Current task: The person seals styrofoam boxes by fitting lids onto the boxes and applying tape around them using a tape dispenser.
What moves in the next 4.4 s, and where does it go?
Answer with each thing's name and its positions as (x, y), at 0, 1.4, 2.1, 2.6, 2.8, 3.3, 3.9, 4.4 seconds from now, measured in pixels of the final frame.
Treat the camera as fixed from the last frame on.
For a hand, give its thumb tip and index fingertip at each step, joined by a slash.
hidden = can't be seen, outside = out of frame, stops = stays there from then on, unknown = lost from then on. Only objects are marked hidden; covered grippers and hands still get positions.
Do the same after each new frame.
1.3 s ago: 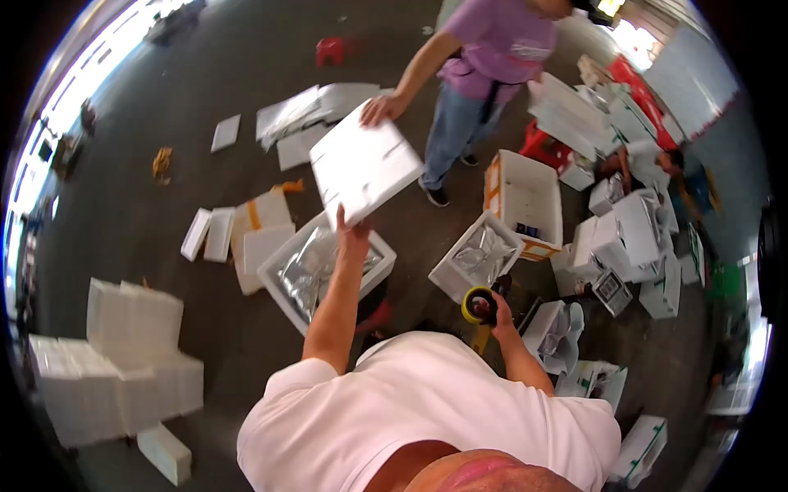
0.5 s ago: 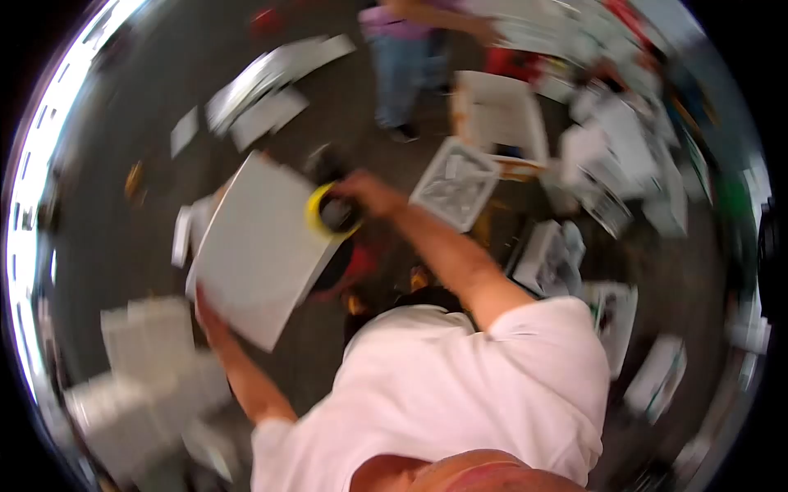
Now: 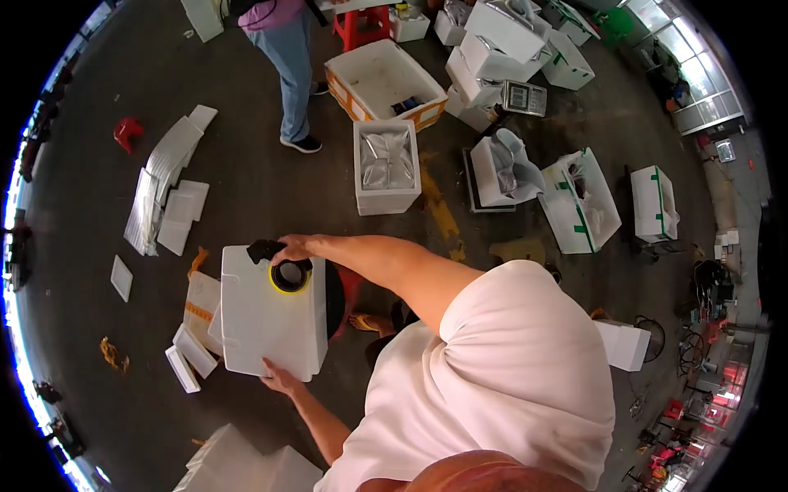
white styrofoam lid: (271, 310) (271, 300) (274, 298) (271, 293) (271, 292) (268, 293) (271, 292) (272, 288)
white styrofoam box: (310, 314) (310, 314) (310, 314) (310, 314) (287, 288) stops
tape dispenser with yellow roll: (284, 269) (303, 274) (380, 223) (351, 243) (349, 240) (326, 237) (360, 252) (302, 234)
left hand: (264, 357)/(259, 361) (269, 354)/(265, 358) (322, 286)/(303, 258) (320, 284)/(308, 259) (317, 277)/(303, 254) (301, 256)/(280, 239) (260, 252)/(240, 250) (307, 265)/(288, 253)
right hand: (271, 266)/(275, 261) (295, 269)/(298, 267) (386, 207)/(378, 211) (347, 225)/(338, 222) (339, 226)/(331, 220) (317, 227)/(305, 221) (351, 249)/(332, 246) (292, 226)/(281, 221)

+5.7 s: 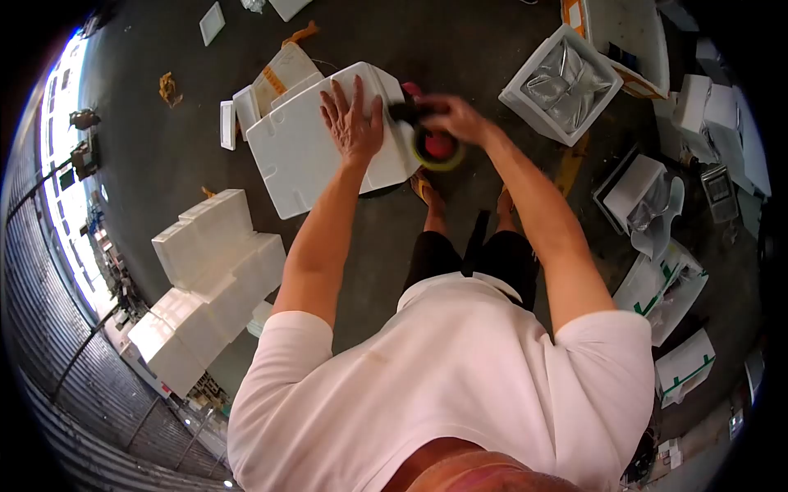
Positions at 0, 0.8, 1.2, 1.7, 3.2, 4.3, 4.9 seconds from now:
white styrofoam box: (342, 140) (359, 154) (370, 152) (358, 143) (357, 143) (349, 147) (277, 154)
tape dispenser with yellow roll: (432, 141) (405, 148) (468, 117) (463, 162) (444, 135) (423, 145) (343, 187)
left hand: (380, 101)/(358, 78) (331, 69)/(303, 70) (387, 147)/(388, 108) (354, 86)/(323, 68) (396, 120)/(363, 81) (297, 71)/(273, 90) (216, 186)/(235, 176)
right hand: (424, 124)/(413, 101) (423, 140)/(451, 126) (470, 101)/(469, 88) (455, 155)/(443, 136) (439, 123)/(436, 104) (436, 130)/(438, 127) (353, 174)/(332, 157)

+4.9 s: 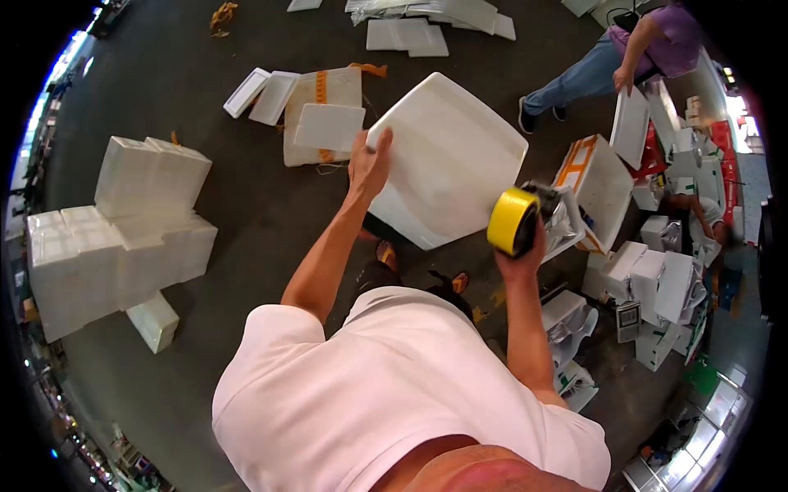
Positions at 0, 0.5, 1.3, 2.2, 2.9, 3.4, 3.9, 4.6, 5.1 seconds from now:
white styrofoam box: (443, 160) (419, 165) (482, 211) (447, 191) (484, 204) (477, 200) (435, 187) (480, 204) (468, 194)
tape dispenser with yellow roll: (517, 219) (526, 261) (494, 233) (477, 236) (474, 212) (469, 220) (461, 264) (490, 229) (516, 234)
left hand: (392, 134)/(378, 141) (367, 109)/(348, 122) (484, 213)/(505, 196) (471, 127)/(466, 105) (495, 185)/(504, 164) (495, 161)/(503, 144) (465, 118)/(453, 108) (487, 212)/(511, 185) (489, 187)/(502, 160)
right hand: (539, 217)/(524, 199) (544, 256)/(533, 247) (500, 220)/(500, 206) (478, 229)/(476, 214) (476, 203)/(476, 189) (474, 209)/(477, 196) (461, 256)/(461, 238) (507, 225)/(505, 219) (519, 223)/(510, 204)

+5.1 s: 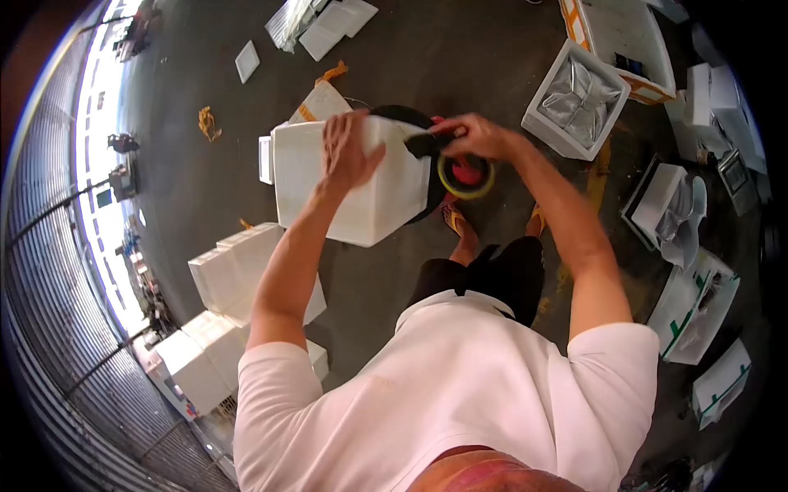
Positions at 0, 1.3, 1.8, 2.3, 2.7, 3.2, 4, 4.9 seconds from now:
white styrofoam lid: hidden hidden hidden hidden hidden (306, 188) (367, 161) hidden
white styrofoam box: (352, 178) (340, 187) (354, 172) (335, 176) (321, 184) (316, 182) (381, 163) (378, 184)
tape dispenser with yellow roll: (459, 167) (458, 202) (419, 265) (391, 211) (306, 109) (403, 158) (474, 166) (483, 189)
left hand: (377, 147)/(363, 113) (383, 157)/(369, 127) (327, 101)/(307, 103) (296, 97)/(289, 107) (262, 188)/(288, 174) (323, 249)/(317, 241) (423, 181)/(429, 156) (319, 116)/(291, 118)
right hand: (446, 155)/(429, 138) (446, 186)/(434, 165) (403, 271)/(394, 244) (407, 205)/(439, 178) (301, 91)/(290, 100) (408, 142)/(388, 144) (464, 158)/(453, 145) (476, 180)/(469, 162)

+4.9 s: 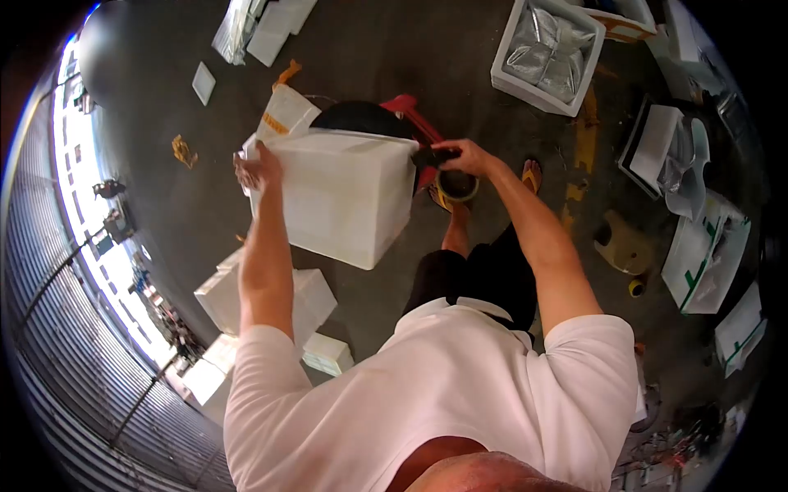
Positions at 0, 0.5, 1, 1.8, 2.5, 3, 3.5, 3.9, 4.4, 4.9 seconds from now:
white styrofoam box: (340, 194) (334, 178) (328, 178) (309, 195) (311, 201) (325, 196) (310, 192) (305, 178) (314, 188) (284, 206)
tape dispenser with yellow roll: (452, 177) (443, 154) (453, 214) (427, 138) (378, 131) (420, 176) (401, 154) (434, 224) (428, 173) (409, 194)
left hand: (259, 142)/(234, 151) (306, 105)/(265, 103) (299, 122)/(260, 112) (370, 203)/(345, 157) (344, 185)/(317, 147) (309, 141)/(267, 140) (346, 144)/(296, 121) (313, 142)/(272, 138) (280, 134)/(254, 155) (240, 190)/(235, 193)
right hand: (441, 169)/(432, 149) (432, 145)/(424, 125) (446, 208)/(434, 187) (419, 122)/(417, 106) (370, 124)/(359, 106) (409, 160)/(400, 137) (391, 137)/(380, 116) (423, 215)/(408, 191) (413, 167)/(417, 140) (415, 183)/(410, 171)

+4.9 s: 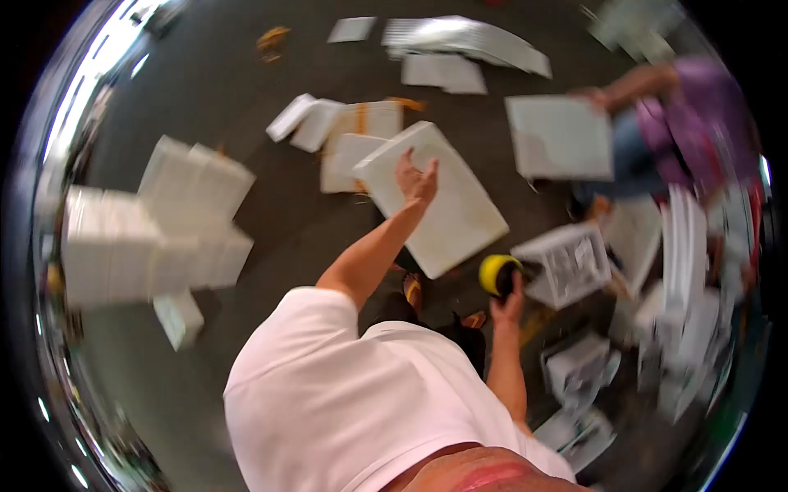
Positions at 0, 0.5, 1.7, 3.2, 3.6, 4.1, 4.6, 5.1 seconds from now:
white styrofoam box: (433, 199) (413, 205) (117, 160) hidden hidden hidden hidden hidden
tape dispenser with yellow roll: (501, 274) (495, 206) (136, 111) (256, 366) (334, 394) (353, 423) (527, 407) (617, 278)
left hand: (432, 156)/(407, 146) (353, 187)/(353, 192) (107, 191)/(108, 196) (218, 200)/(219, 201) (304, 246)/(306, 246) (416, 260)/(416, 258) (526, 278)/(522, 271) (558, 273)/(540, 267)
right hand: (518, 273)/(510, 265) (504, 198)/(494, 195) (132, 105)/(133, 106) (262, 367)/(264, 374) (338, 398)/(341, 409) (360, 416)/(354, 419) (541, 408)/(531, 405) (627, 273)/(619, 271)

